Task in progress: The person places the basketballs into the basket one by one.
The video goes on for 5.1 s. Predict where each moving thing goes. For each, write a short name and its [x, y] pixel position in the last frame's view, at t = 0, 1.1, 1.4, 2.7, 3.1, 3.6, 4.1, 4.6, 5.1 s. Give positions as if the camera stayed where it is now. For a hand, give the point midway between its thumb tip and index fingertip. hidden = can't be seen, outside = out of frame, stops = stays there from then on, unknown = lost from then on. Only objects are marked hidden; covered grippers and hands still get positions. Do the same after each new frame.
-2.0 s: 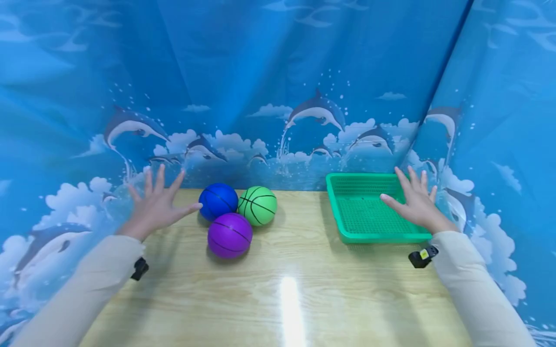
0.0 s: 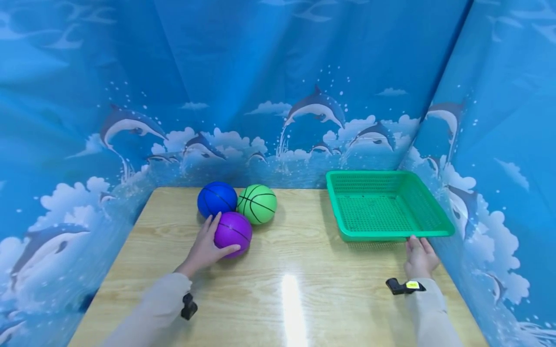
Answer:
purple basketball: [232, 234] [232, 233] [237, 231] [313, 204] [349, 201] [364, 207] [373, 209] stops
left hand: [228, 228] [229, 229] [233, 226] [309, 196] [341, 192] [353, 200] [365, 203] stops

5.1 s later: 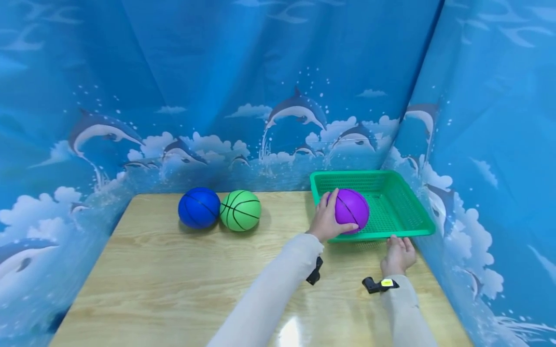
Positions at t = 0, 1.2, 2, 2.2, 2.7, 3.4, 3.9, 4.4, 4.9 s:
purple basketball: [348, 211] [378, 215] stops
left hand: [347, 205] [343, 213] [309, 198] [289, 190] [234, 180] [193, 193] [194, 200] [191, 202] [187, 203]

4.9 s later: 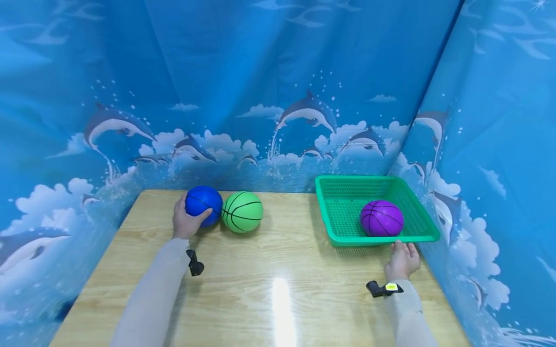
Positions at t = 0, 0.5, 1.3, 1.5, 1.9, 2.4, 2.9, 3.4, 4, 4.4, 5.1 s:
blue basketball: [203, 206] [197, 203] [193, 187] [202, 178] [241, 170] [306, 182] [345, 202] [354, 214] [354, 215] [349, 219] [353, 220]
left hand: [196, 200] [190, 198] [186, 183] [194, 175] [234, 167] [302, 178] [342, 197] [355, 211] [354, 211] [349, 223] [347, 217]

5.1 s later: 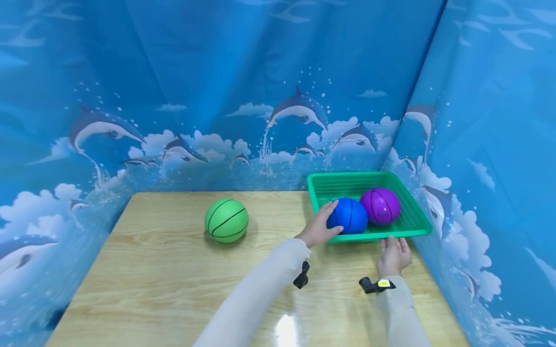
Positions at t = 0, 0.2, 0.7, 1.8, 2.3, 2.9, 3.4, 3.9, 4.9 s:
green basketball: [227, 221] [227, 221] [227, 221] [227, 221] [219, 225] [222, 224] [222, 224] [242, 206] [308, 173]
left hand: [340, 214] [337, 212] [321, 200] [244, 196] [221, 212] [220, 216] [221, 216] [239, 198] [305, 166]

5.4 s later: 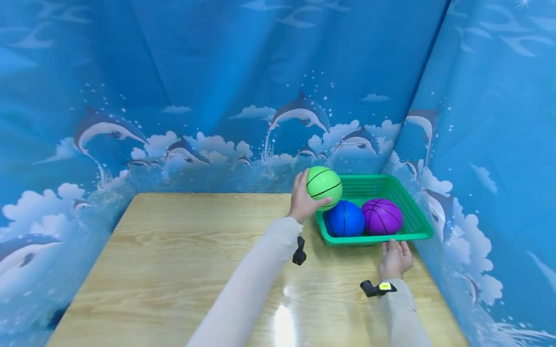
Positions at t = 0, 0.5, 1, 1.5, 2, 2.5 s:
green basketball: [322, 188] [319, 187] [318, 185] [324, 184] [352, 184] [352, 184]
left hand: [318, 181] [312, 181] [308, 181] [312, 181] [323, 190] [318, 193]

